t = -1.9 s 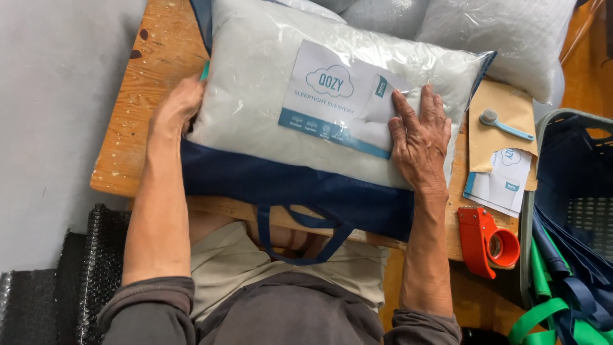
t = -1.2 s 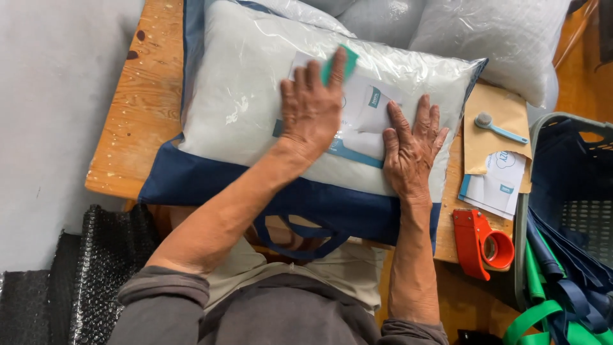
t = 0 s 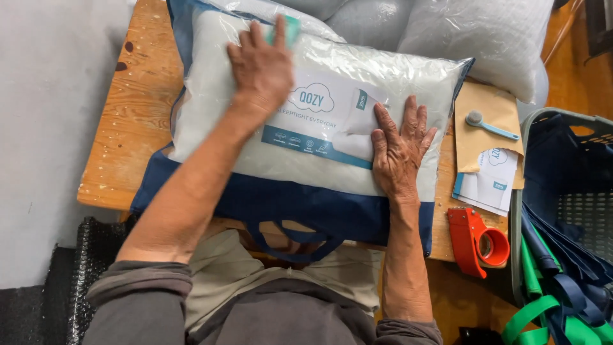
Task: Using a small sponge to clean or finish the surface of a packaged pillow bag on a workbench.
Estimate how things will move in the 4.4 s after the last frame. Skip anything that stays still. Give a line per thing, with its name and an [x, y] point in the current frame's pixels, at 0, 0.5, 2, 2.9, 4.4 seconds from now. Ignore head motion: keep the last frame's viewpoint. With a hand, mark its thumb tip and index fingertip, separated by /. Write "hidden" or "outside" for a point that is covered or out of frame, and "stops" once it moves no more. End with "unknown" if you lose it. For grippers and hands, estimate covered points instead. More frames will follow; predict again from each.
teal scrubbing brush: [284, 32] [345, 16] outside [129, 53] [363, 155]
pillow in clear and navy bag: [306, 125] [310, 124] [310, 122] [310, 123] [309, 110]
left hand: [290, 53]/[279, 14] [348, 34]/outside [167, 11]/[168, 10] [133, 55]/[135, 58] [243, 181]/[223, 169]
right hand: [376, 131]/[377, 106] [376, 132]/[378, 106] [377, 128]/[379, 103] [378, 123]/[380, 100] [350, 172]/[377, 151]

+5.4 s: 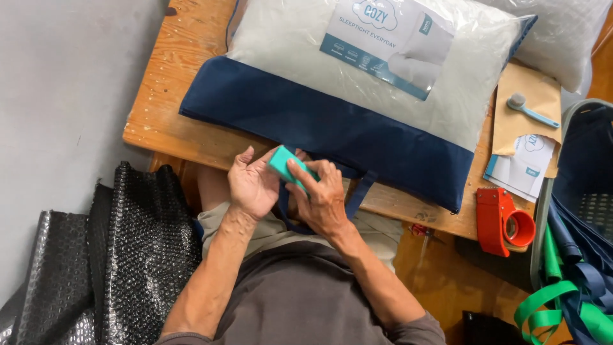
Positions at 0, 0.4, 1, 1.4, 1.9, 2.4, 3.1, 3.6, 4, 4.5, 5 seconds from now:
teal scrubbing brush: [292, 168] [287, 161] [288, 194] [299, 194] [314, 148] [327, 160] [315, 209] [302, 226] [302, 230] [313, 221] [370, 169]
pillow in clear and navy bag: [354, 81] [355, 80] [357, 78] [361, 74] [362, 78] [365, 79] [356, 83] [353, 100] stops
left hand: [250, 150]/[287, 144] [249, 148]/[286, 136] [242, 145]/[296, 127] [258, 133]/[291, 106] [289, 127]/[299, 101] [305, 154]/[312, 128] [282, 188]/[297, 176] [267, 212]/[283, 205] [274, 219]/[275, 215] [273, 219]/[276, 219] [278, 224]/[280, 226]
right hand: [287, 183]/[289, 162] [283, 175]/[288, 152] [284, 209]/[291, 181] [295, 210]/[302, 180] [308, 164]/[329, 132] [320, 178]/[339, 149] [307, 222]/[323, 195] [293, 241]/[310, 224] [293, 242]/[309, 228] [309, 232]/[320, 215] [368, 181]/[382, 160]

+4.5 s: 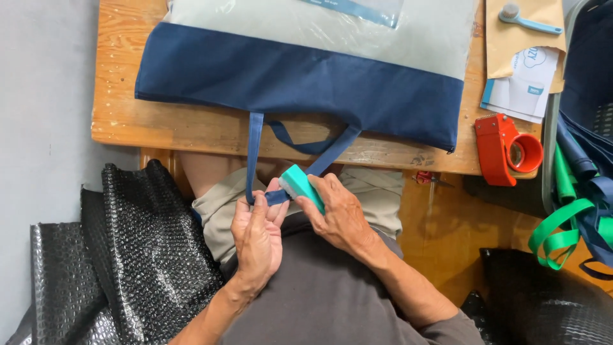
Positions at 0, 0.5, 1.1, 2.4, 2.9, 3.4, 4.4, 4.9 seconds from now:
teal scrubbing brush: [302, 188] [353, 123] [427, 76] [373, 13] [341, 26] [370, 101] [382, 120] [337, 132]
pillow in clear and navy bag: [311, 48] [309, 42] [320, 25] [330, 9] [321, 9] [322, 9] outside [325, 2]
left hand: [259, 193]/[262, 193] [263, 197]/[266, 200] [281, 168]/[260, 138] outside outside outside outside [291, 148]/[303, 135]
right hand: [299, 200]/[308, 181] [354, 136]/[363, 110] [411, 95]/[445, 64] [371, 35]/outside [349, 43]/[350, 7] [381, 110]/[377, 85] [368, 131]/[392, 114] [336, 135]/[336, 126]

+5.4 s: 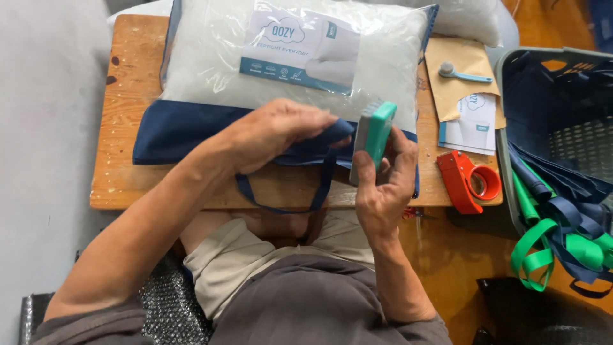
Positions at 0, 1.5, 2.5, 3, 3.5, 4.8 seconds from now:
teal scrubbing brush: [374, 139] [361, 89] [309, 110] [283, 121] [299, 106] [354, 185]
pillow in clear and navy bag: [289, 84] [290, 71] [293, 78] [300, 78] [298, 77] [276, 79]
left hand: [332, 111]/[353, 129] outside/[366, 72] [364, 69]/[360, 71] [366, 67]/[362, 65] [365, 66]/[363, 68] [255, 123]/[224, 126]
right hand: [362, 156]/[389, 127] [354, 101]/[377, 79] [282, 130]/[274, 133] [294, 124]/[274, 116] [296, 121]/[309, 92] [346, 191]/[356, 184]

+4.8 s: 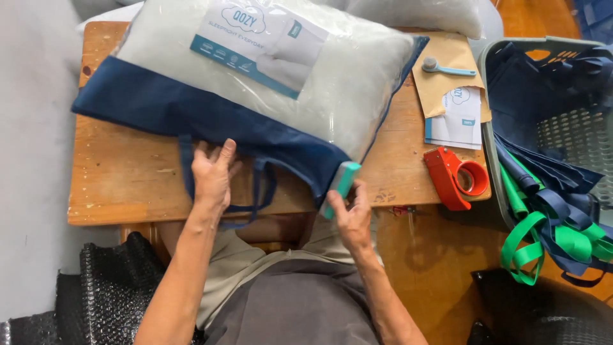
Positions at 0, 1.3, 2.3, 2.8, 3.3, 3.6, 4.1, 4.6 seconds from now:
teal scrubbing brush: [340, 189] [271, 249] [282, 216] [295, 209] [272, 216] [294, 204] [258, 221] [266, 215]
pillow in clear and navy bag: [254, 84] [271, 92] [284, 119] [278, 123] [274, 125] [270, 123] stops
left hand: [234, 131]/[204, 134] [180, 100]/[177, 127] [249, 222]/[258, 230] [248, 225]/[257, 224] [253, 224]/[255, 218] [243, 229]/[247, 221] [258, 221]/[272, 219] [267, 207]/[288, 199]
right hand: [333, 195]/[342, 188] [282, 262]/[264, 238] [282, 227]/[288, 205] [291, 221]/[303, 199] [271, 228]/[278, 205] [292, 213]/[301, 193] [268, 228]/[264, 209] [271, 225]/[275, 202]

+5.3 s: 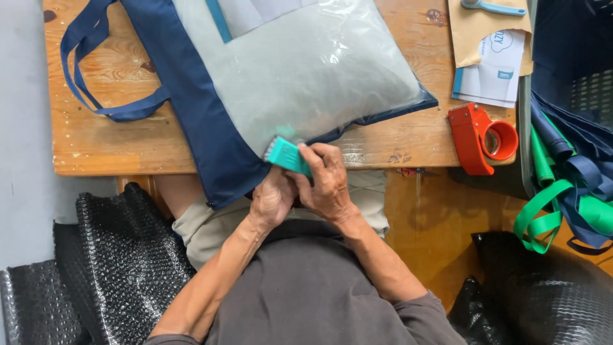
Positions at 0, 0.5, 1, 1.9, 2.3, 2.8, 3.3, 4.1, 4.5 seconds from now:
teal scrubbing brush: [289, 156] [293, 159] [339, 146] [348, 135] [343, 146] [382, 148] [425, 143] [351, 151] [315, 103]
pillow in clear and navy bag: [266, 67] [263, 66] [256, 56] [250, 52] [251, 52] [243, 58] [250, 54] [217, 53] [211, 61]
left hand: [278, 158]/[302, 151] [288, 148]/[314, 142] [296, 149]/[317, 142] [315, 138]/[338, 140] [328, 138]/[348, 140] [345, 140]/[363, 141] [356, 139]/[374, 146] [251, 192]/[255, 195] [224, 193]/[225, 193]
right hand: [290, 170]/[302, 146] [292, 172]/[307, 146] [328, 159]/[353, 136] [340, 147]/[365, 129] [332, 157]/[359, 135] [365, 158]/[401, 141] [408, 154]/[443, 137] [342, 168]/[368, 141] [314, 118]/[329, 96]

